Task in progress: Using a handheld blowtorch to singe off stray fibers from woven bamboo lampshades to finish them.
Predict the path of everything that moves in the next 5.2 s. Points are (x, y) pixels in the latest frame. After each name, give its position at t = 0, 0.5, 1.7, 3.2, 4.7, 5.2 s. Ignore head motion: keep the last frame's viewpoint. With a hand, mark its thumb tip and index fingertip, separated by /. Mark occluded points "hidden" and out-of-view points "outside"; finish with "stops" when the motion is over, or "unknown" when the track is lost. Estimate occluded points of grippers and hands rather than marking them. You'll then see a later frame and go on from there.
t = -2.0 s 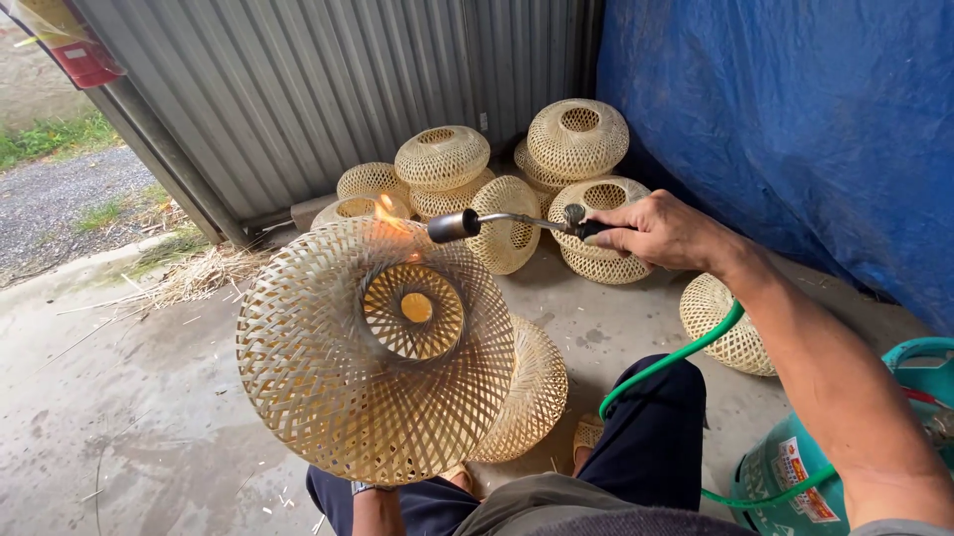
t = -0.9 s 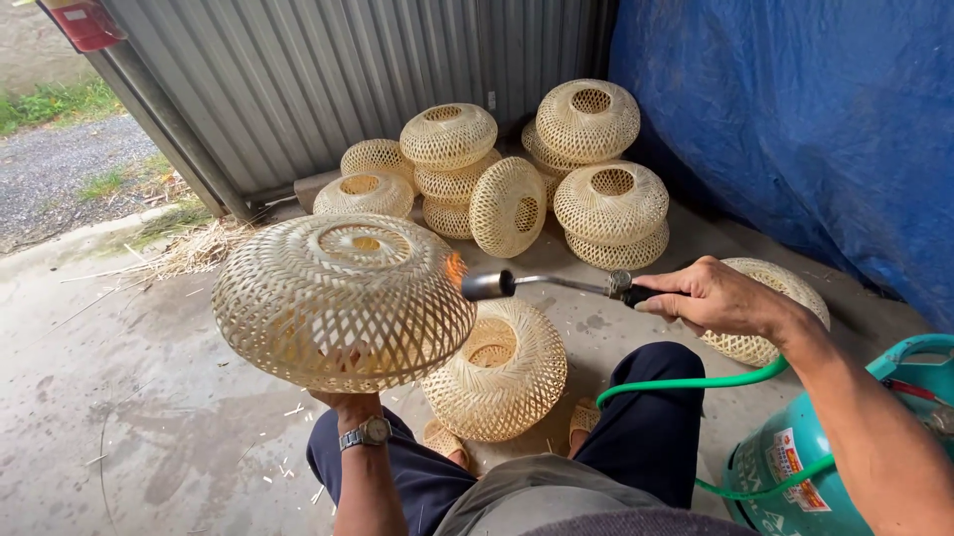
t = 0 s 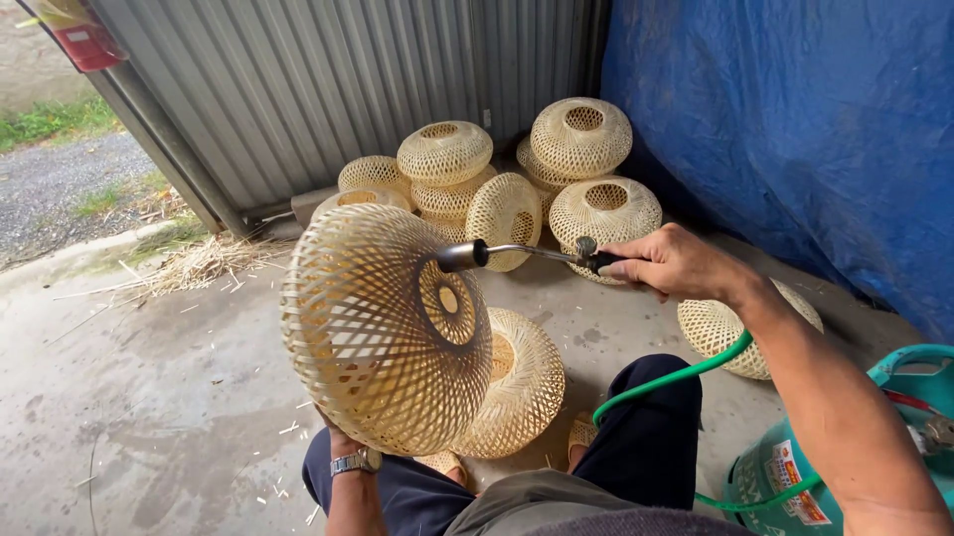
gas blowtorch with green hose: (540, 252) (522, 245) (564, 317) (570, 232) (578, 246) (594, 329)
woven bamboo lampshade: (386, 329) (397, 333) (368, 324) (410, 355) (418, 379) (371, 334)
left hand: (318, 389)/(350, 364) (319, 362)/(343, 338) (308, 365)/(325, 331) (326, 370)/(361, 357) (349, 404)/(375, 387) (311, 384)/(331, 368)
right hand: (611, 273)/(597, 255) (599, 257)/(579, 243) (638, 329)/(620, 312) (631, 246)/(616, 252) (649, 260)/(631, 259) (655, 339)/(641, 340)

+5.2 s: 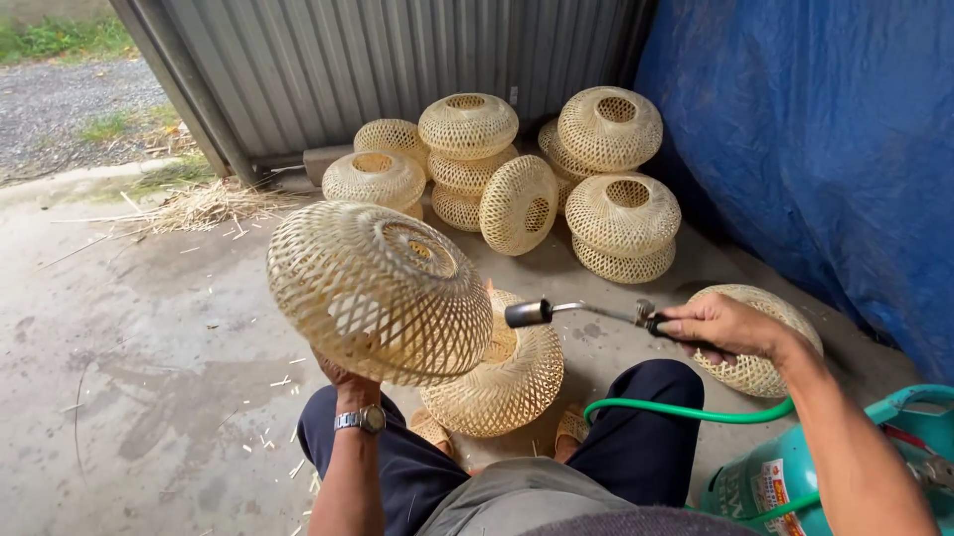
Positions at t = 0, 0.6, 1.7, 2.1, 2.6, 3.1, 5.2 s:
gas blowtorch with green hose: (604, 311) (539, 213) (507, 265) (491, 240) (463, 202) (359, 240) hidden
woven bamboo lampshade: (380, 293) (402, 295) (344, 264) (321, 272) (318, 257) (319, 274) hidden
left hand: (317, 334)/(337, 321) (339, 294)/(349, 277) (293, 274)/(300, 267) (352, 288)/(321, 273) (375, 310)/(361, 286) (365, 299)/(363, 297) unknown
right hand: (664, 327)/(649, 327) (610, 225)/(588, 222) (562, 279)/(548, 279) (547, 263)/(537, 251) (512, 233)/(505, 217) (437, 260)/(423, 241) unknown

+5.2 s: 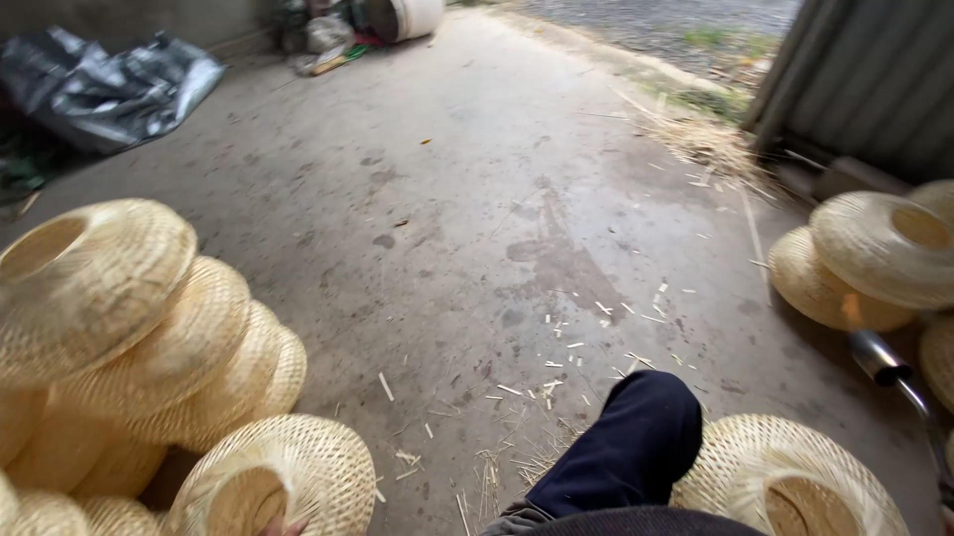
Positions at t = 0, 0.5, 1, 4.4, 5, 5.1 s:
gas blowtorch with green hose: hidden outside outside hidden (755, 392) (756, 388)

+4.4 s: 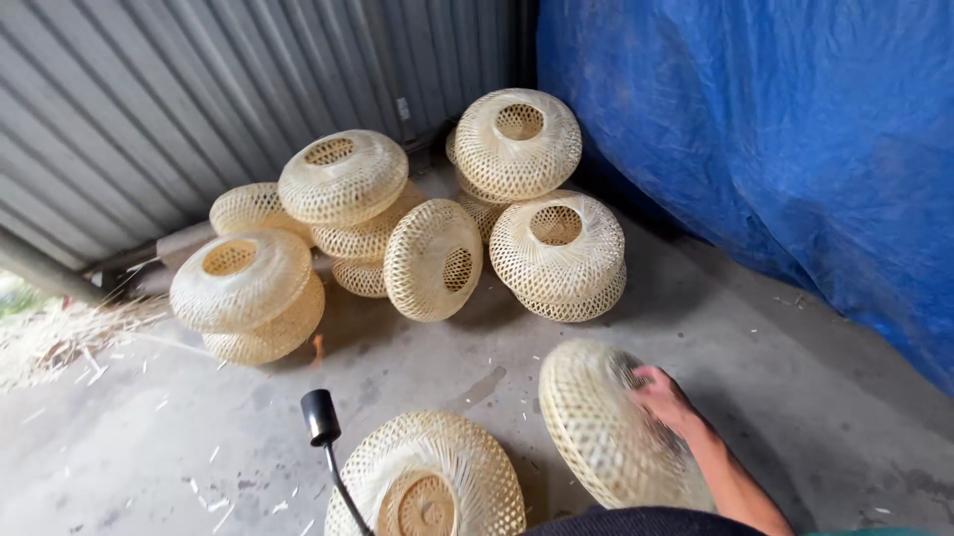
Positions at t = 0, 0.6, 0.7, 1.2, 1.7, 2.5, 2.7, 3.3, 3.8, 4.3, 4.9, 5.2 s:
gas blowtorch with green hose: hidden outside outside outside outside (375, 498) (402, 472) (515, 439) (494, 440) (436, 420) (370, 388) (300, 458)
woven bamboo lampshade: (619, 432) (453, 378) (430, 395) (457, 457) (438, 446) (411, 456) stops
right hand: (626, 394)/(633, 373) (527, 372)/(507, 357) (511, 387)/(487, 373) (579, 439)/(535, 433) (546, 453)/(544, 453) outside outside/(449, 522) (567, 483)/(572, 437) (543, 487)/(558, 449) (479, 451)/(504, 421) (410, 407)/(430, 370) (341, 464)/(364, 427)

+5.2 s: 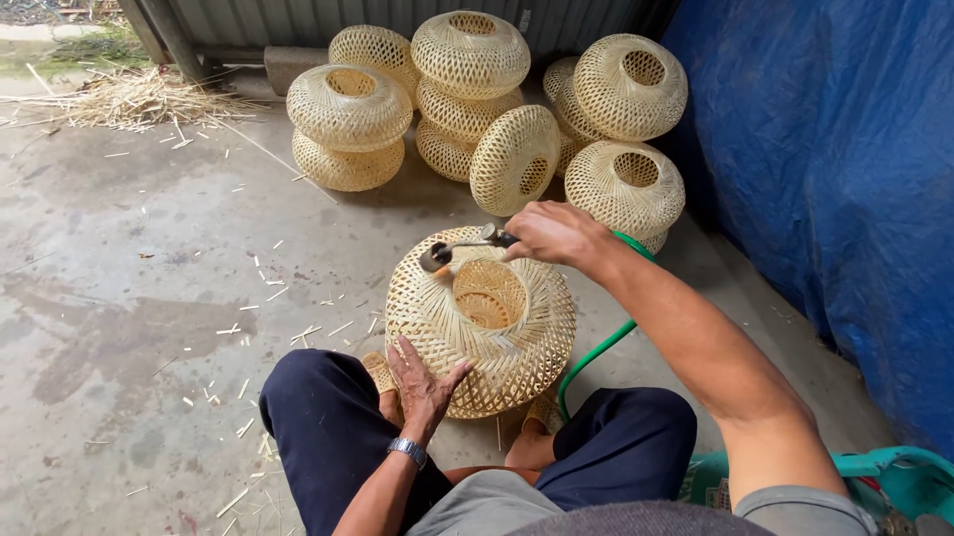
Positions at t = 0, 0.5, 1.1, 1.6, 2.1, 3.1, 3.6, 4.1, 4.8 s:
gas blowtorch with green hose: (471, 244) (462, 303) (591, 364) (623, 318) (644, 283) (530, 289) (527, 279) (534, 256) (534, 297)
woven bamboo lampshade: (480, 320) (480, 320) (480, 320) (481, 325) (467, 300) (449, 304) (412, 243) (417, 217) (474, 215)
left hand: (467, 367)/(398, 338) (377, 290)/(349, 263) (402, 287)/(388, 260) (510, 394)/(498, 319) (475, 390)/(472, 336) (530, 361)/(512, 314) (472, 333)/(467, 323) (464, 321)/(466, 315) (452, 318)/(453, 314)
right hand: (507, 258)/(528, 241) (508, 315)/(520, 292) (644, 391)/(638, 362) (666, 348)/(684, 337) (680, 320)/(693, 314) (575, 347)/(578, 311) (583, 310)/(576, 283) (570, 287)/(571, 279) (569, 334)/(591, 322)

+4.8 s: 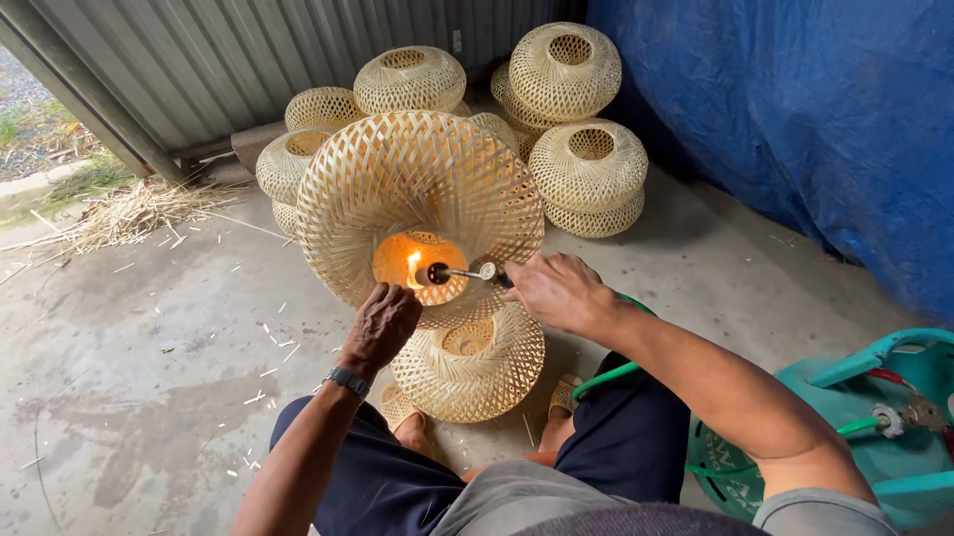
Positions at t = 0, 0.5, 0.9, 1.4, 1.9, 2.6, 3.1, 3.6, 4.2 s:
gas blowtorch with green hose: (467, 274) (487, 283) (480, 273) (481, 279) (489, 270) (472, 252) (468, 253) (444, 240) (428, 217)
woven bamboo lampshade: (420, 219) (426, 220) (463, 240) (468, 246) (456, 238) (435, 287) (365, 260) (357, 219) (380, 221)
left hand: (411, 315)/(411, 311) (414, 319)/(415, 310) (417, 333)/(426, 325) (425, 339)/(432, 329) (422, 342)/(437, 317) (466, 323)/(460, 289) (463, 309)/(457, 307) (422, 310)/(422, 304) (429, 300)/(433, 267)
right hand: (506, 299)/(526, 282) (519, 288)/(541, 276) (523, 302)/(529, 311) (527, 303)/(521, 303) (541, 302)/(530, 295) (515, 294)/(516, 264) (527, 280)/(515, 251) (491, 246)/(495, 250) (490, 227)/(491, 227)

